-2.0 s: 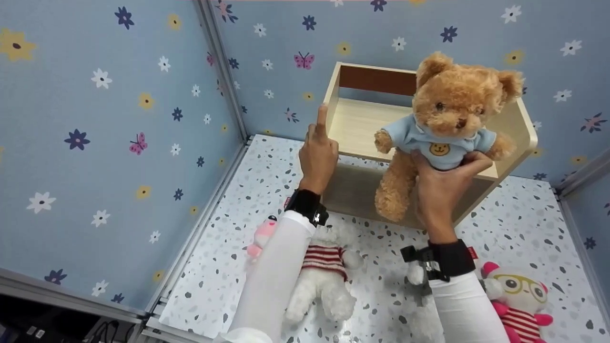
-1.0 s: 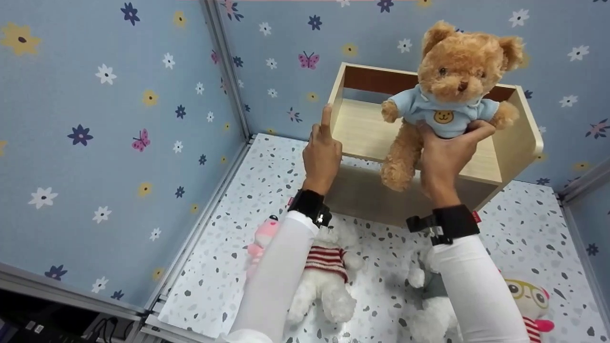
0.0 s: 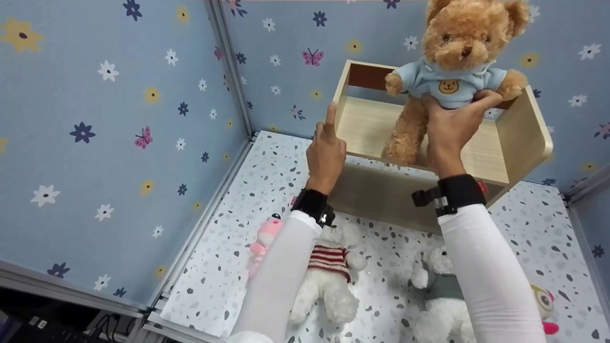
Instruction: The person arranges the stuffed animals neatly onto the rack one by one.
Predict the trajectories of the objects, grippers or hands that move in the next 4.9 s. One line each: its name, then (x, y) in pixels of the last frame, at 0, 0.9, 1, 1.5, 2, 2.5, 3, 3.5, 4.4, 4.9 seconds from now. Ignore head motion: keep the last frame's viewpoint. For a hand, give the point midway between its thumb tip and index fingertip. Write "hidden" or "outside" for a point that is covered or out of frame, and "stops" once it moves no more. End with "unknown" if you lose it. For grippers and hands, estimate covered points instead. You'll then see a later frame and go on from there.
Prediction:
right hand: (444, 85) (441, 85) (440, 85) (436, 87) (435, 88) (433, 90) (433, 91) (434, 95) (437, 113) (440, 126)

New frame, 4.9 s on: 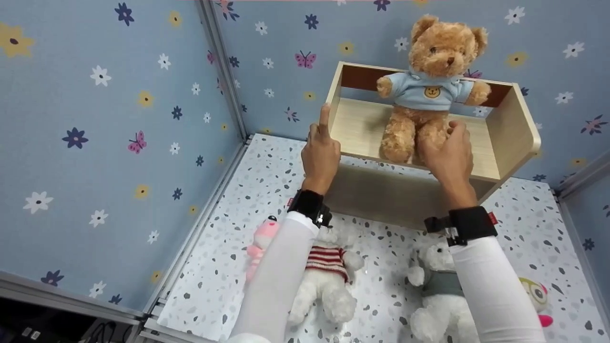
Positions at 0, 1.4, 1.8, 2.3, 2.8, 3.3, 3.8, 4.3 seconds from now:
left hand: (321, 121) (320, 122) (317, 141) (315, 217) (307, 254) (291, 256) (296, 259) (298, 261)
right hand: (431, 125) (409, 219) (405, 240) (399, 251) (392, 260) (380, 261) (371, 262) (359, 262)

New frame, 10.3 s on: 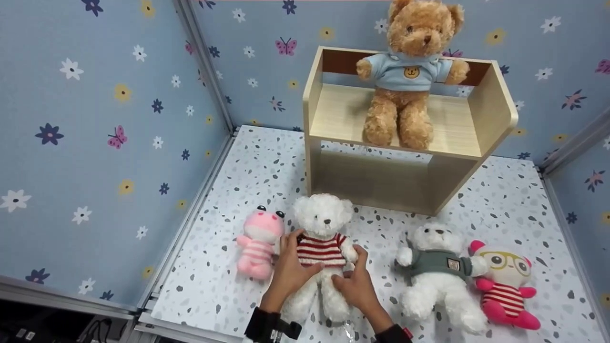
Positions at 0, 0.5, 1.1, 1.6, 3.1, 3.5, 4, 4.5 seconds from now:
white teddy bear in a red striped sweater: (320, 251) (322, 251) (323, 253) (323, 253) (328, 259) stops
left hand: (307, 241) (309, 241) (311, 239) (311, 238) (314, 236) stops

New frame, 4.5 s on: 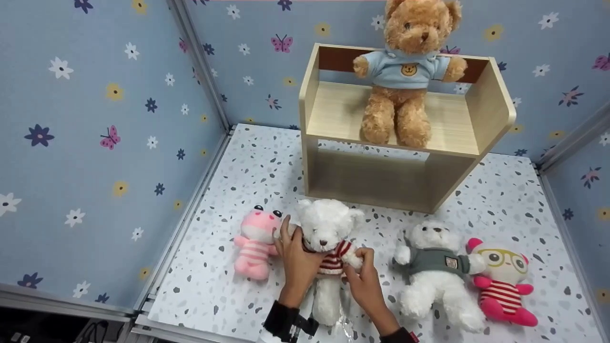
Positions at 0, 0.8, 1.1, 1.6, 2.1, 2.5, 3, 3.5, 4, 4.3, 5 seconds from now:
white teddy bear in a red striped sweater: (330, 258) (331, 257) (331, 256) (333, 252) (334, 244) (335, 233) (339, 221) (342, 211) (349, 204) (350, 196) (351, 181)
left hand: (314, 233) (317, 235) (318, 236) (317, 231) (316, 222) (315, 213) (319, 200) (318, 194) (326, 188) (326, 179) (330, 164)
right hand: (344, 256) (347, 255) (347, 254) (357, 248) (405, 216) (448, 179) (484, 139) (495, 117) (499, 111) stops

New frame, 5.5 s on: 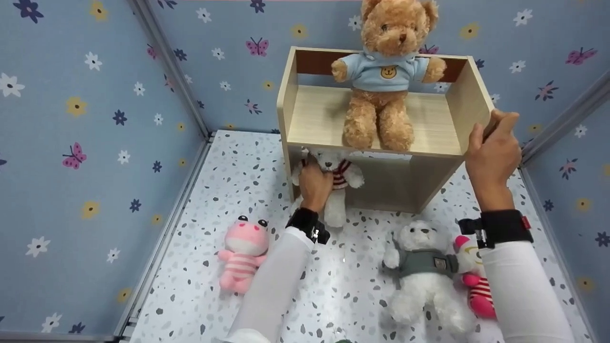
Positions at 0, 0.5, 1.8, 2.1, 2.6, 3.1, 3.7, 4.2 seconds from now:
white teddy bear in a red striped sweater: (336, 177) (337, 168) (333, 166) (333, 164) (334, 164) (324, 164) stops
left hand: (314, 159) (317, 149) (310, 150) (314, 145) (310, 146) (309, 180) (317, 251) (304, 268)
right hand: (482, 112) (482, 113) (480, 114) (481, 114) (481, 114) (482, 114) (482, 115) (477, 129)

